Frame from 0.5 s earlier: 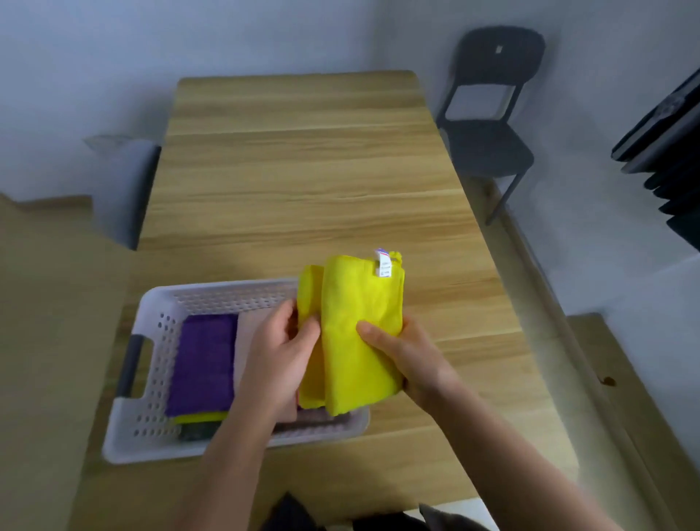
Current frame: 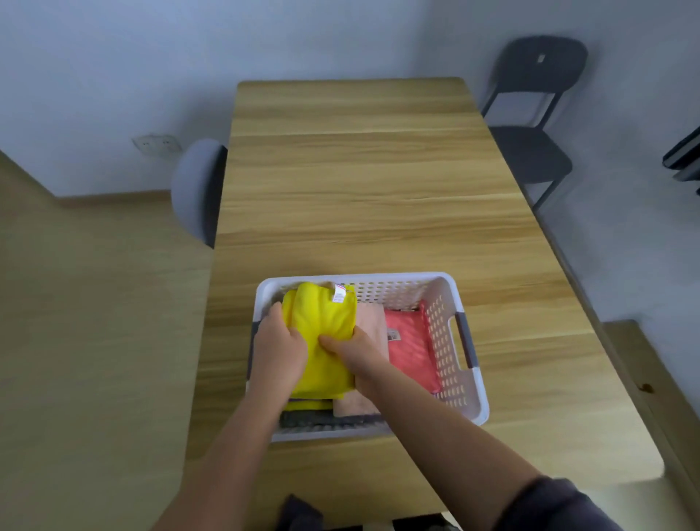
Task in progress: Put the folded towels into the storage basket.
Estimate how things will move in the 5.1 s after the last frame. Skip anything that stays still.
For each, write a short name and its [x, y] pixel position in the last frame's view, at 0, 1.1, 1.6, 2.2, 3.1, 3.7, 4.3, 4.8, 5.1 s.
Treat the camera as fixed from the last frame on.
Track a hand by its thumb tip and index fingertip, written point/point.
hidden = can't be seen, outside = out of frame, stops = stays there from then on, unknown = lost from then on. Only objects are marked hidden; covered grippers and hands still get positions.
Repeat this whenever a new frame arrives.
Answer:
folded yellow towel with white tag: [326, 339] [328, 343] [408, 340] stops
left hand: [285, 327]/[287, 310] [313, 327]/[310, 311] [404, 308]/[397, 304] [403, 311]/[387, 308] [360, 366]/[338, 338] [363, 351]/[340, 331] [371, 380]/[364, 328] [371, 366]/[364, 322] [367, 361]/[358, 311]
right hand: [315, 337]/[329, 330] [315, 354]/[327, 322] [423, 357]/[438, 309] [427, 355]/[426, 320] [368, 352]/[381, 312] [369, 345]/[385, 311] [373, 360]/[383, 320] [394, 343]/[389, 306] [392, 352]/[385, 312]

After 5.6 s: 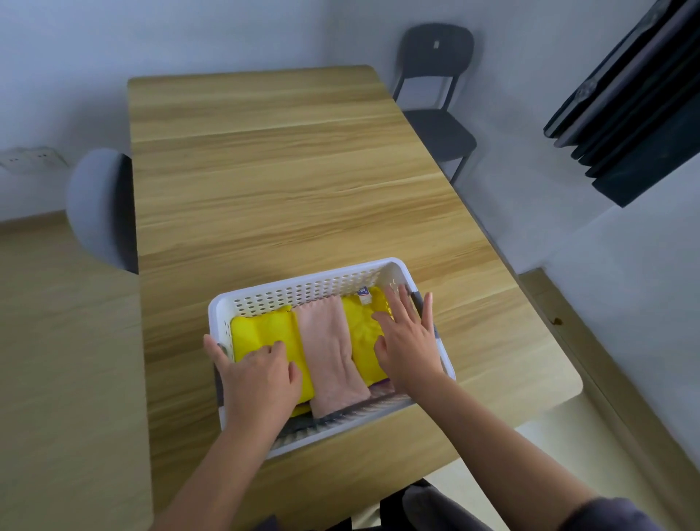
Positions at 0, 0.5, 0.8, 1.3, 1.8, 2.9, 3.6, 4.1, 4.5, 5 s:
folded yellow towel with white tag: [370, 335] [438, 332] [439, 330] [516, 343] [607, 334] [663, 240] [565, 121] [513, 84] [478, 83] [464, 90]
folded yellow towel: [269, 348] [352, 339] [353, 336] [462, 336] [573, 316] [644, 220] [533, 100] [482, 74] [447, 77] [434, 87]
white plastic storage basket: [328, 355] [397, 340] [401, 338] [500, 346] [603, 330] [667, 230] [556, 107] [502, 75] [466, 78] [452, 87]
left hand: [285, 367]/[276, 378] [323, 333]/[324, 292] [314, 321]/[312, 314] [414, 305]/[419, 323] [519, 292]/[520, 305] [603, 210]/[608, 218] [512, 91]/[517, 95] [464, 67]/[470, 70] [432, 77]/[434, 80] [420, 85]/[421, 92]
right hand: [388, 341]/[383, 330] [481, 321]/[484, 286] [491, 303]/[484, 299] [571, 315]/[573, 333] [670, 312]/[673, 328] outside [590, 102]/[587, 108] [533, 65]/[527, 75] [496, 72]/[491, 77] [478, 82]/[475, 85]

